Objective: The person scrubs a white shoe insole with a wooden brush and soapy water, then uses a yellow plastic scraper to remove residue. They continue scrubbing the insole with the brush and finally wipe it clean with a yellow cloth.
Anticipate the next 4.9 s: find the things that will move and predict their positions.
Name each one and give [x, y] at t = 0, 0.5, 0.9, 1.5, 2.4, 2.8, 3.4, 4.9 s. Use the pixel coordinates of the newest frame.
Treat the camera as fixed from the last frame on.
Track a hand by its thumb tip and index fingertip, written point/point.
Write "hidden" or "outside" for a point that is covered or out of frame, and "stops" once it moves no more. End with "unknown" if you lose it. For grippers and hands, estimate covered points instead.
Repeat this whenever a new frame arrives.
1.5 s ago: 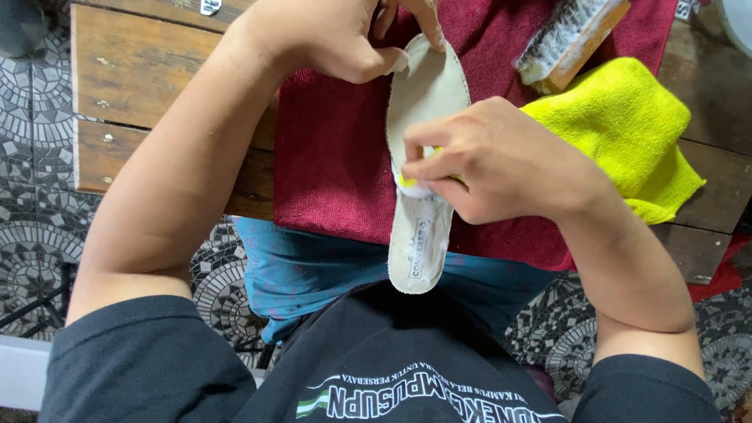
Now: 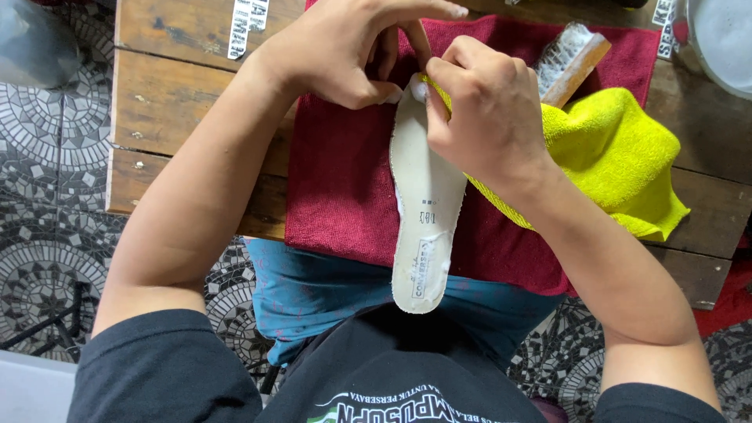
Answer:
yellow microfiber cloth: [582, 159] [568, 175] [585, 174] [581, 176] [588, 172] [604, 178] [610, 190] [606, 188]
left hand: [391, 94]/[463, 19] [420, 74]/[448, 48] [504, 138]/[505, 94] [486, 125]/[500, 105] [364, 76]/[370, 39] [295, 43]/[282, 21] [283, 25]/[337, 5] [408, 152]/[353, 28]
right hand: [427, 90]/[440, 88] [467, 119]/[463, 110] [488, 99]/[500, 83] [490, 104]/[515, 98] [460, 116]/[489, 113] [464, 120]/[491, 115] [461, 137]/[483, 128] [453, 141]/[475, 128]

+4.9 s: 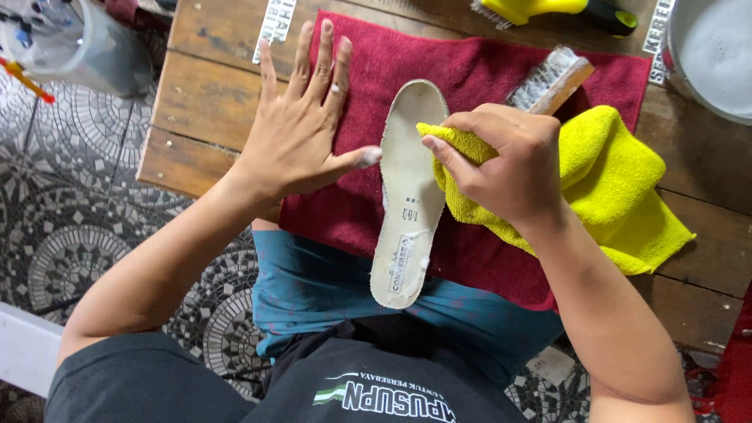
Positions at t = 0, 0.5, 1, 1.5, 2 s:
yellow microfiber cloth: [566, 186] [554, 187] [556, 178] [541, 171] [547, 176]
left hand: [386, 147]/[344, 39] [390, 69]/outside [421, 69]/[387, 43] [420, 86]/[409, 83] [413, 86]/[409, 88]
right hand: [424, 137]/[444, 126] [424, 136]/[442, 126] [471, 104]/[464, 92] [425, 103]/[426, 102] [430, 151]/[420, 154]

